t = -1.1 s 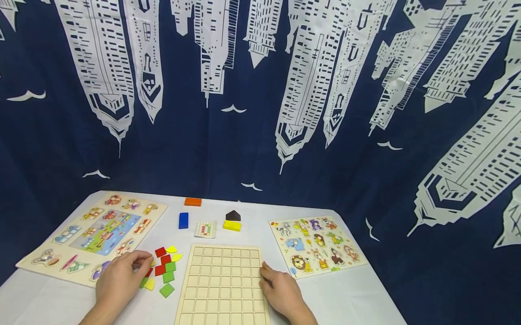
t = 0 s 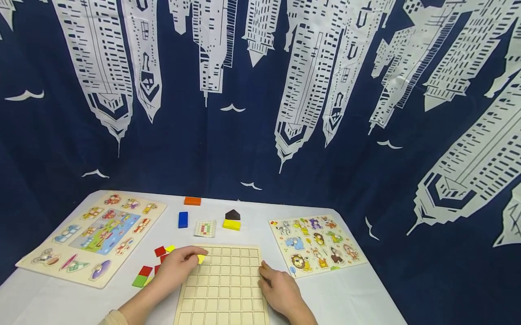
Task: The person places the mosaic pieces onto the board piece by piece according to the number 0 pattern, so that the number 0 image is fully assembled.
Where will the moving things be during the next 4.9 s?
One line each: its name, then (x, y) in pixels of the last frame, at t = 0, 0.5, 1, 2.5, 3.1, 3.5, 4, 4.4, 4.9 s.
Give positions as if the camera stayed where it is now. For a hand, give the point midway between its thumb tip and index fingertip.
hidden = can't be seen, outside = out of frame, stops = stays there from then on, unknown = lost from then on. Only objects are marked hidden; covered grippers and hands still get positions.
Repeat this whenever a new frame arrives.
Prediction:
yellow quarter-circle tile: (200, 258) (212, 257) (216, 258) stops
green square tile: (167, 276) (167, 276) (167, 276) (167, 276) (167, 276) (169, 276) (168, 276) (171, 273) (216, 264)
left hand: (206, 254) (216, 253) (221, 257) (218, 258) (172, 277) (173, 280) (174, 280) (177, 277) (220, 266)

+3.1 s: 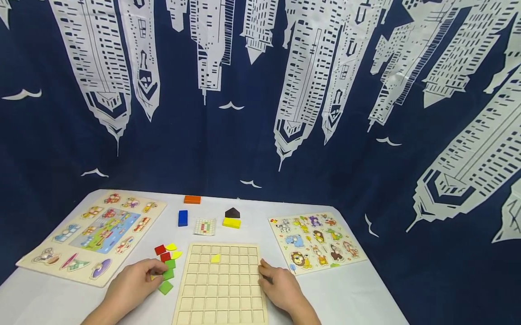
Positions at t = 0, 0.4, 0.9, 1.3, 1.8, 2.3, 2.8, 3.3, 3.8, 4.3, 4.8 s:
green square tile: (168, 274) (169, 275) (168, 275) (171, 272) (215, 262) (226, 259) stops
left hand: (172, 276) (173, 279) (174, 278) (177, 275) (219, 264) (231, 261) (210, 242) (180, 248) (181, 255) (184, 257) (186, 258)

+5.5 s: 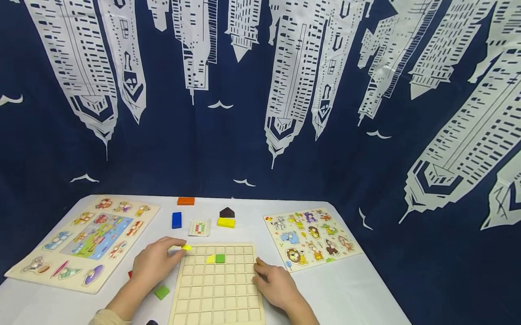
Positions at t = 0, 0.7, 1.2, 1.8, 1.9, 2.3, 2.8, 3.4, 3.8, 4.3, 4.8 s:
yellow quarter-circle tile: (186, 247) (230, 260) (223, 261) stops
red square tile: (148, 269) (148, 269) (148, 269) (143, 268) (143, 268) (143, 269) (172, 269) (200, 275) (203, 271) stops
left hand: (193, 248) (235, 261) (215, 262) (152, 269) (151, 269) (151, 271) (179, 271) (208, 278) (209, 277) (177, 261) (141, 270)

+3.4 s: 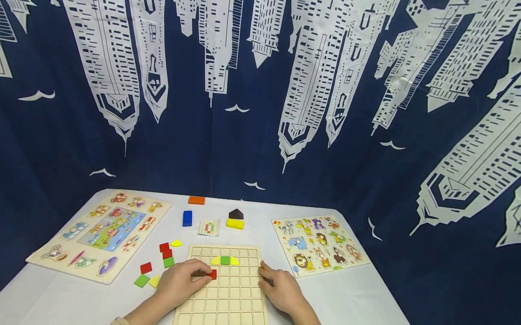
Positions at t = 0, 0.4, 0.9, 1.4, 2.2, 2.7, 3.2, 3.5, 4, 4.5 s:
red square tile: (146, 268) (146, 268) (146, 266) (147, 265) (164, 256) (211, 279) stops
left hand: (218, 277) (220, 277) (189, 259) (154, 265) (170, 260) (217, 281) (218, 287) (218, 285) (177, 251) (175, 256)

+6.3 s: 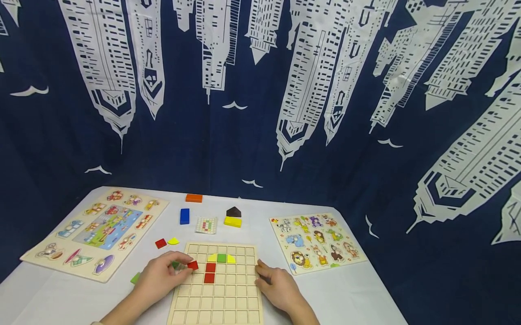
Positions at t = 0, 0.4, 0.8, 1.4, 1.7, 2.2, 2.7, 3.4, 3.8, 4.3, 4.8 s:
red square tile: (192, 265) (207, 293) (209, 290) stops
yellow quarter-circle tile: (173, 241) (173, 241) (173, 241) (173, 241) (173, 241) (176, 243) (169, 250) (169, 249) (169, 252) (172, 253) (177, 257)
left hand: (198, 267) (212, 296) (212, 296) (212, 290) (193, 260) (180, 247) (176, 251) (178, 250) (177, 254) (178, 256) (186, 261)

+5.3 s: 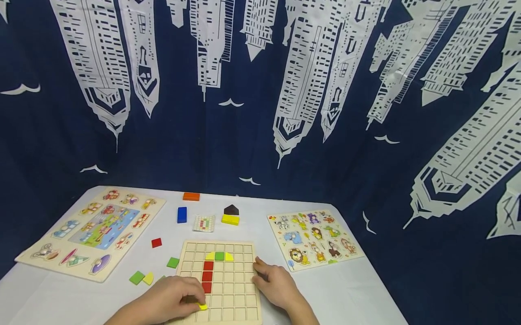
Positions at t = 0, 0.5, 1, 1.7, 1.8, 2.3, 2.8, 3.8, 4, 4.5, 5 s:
red square tile: (156, 243) (156, 243) (156, 242) (158, 243) (158, 244) (197, 270) (216, 301) stops
green square tile: (173, 263) (173, 263) (173, 263) (173, 263) (173, 263) (173, 263) (173, 263) (173, 263) (173, 263) (171, 260) (209, 270)
left hand: (209, 308) (212, 304) (168, 241) (162, 245) (162, 246) (203, 270) (221, 306) (220, 293) (191, 261) (178, 260) (216, 273)

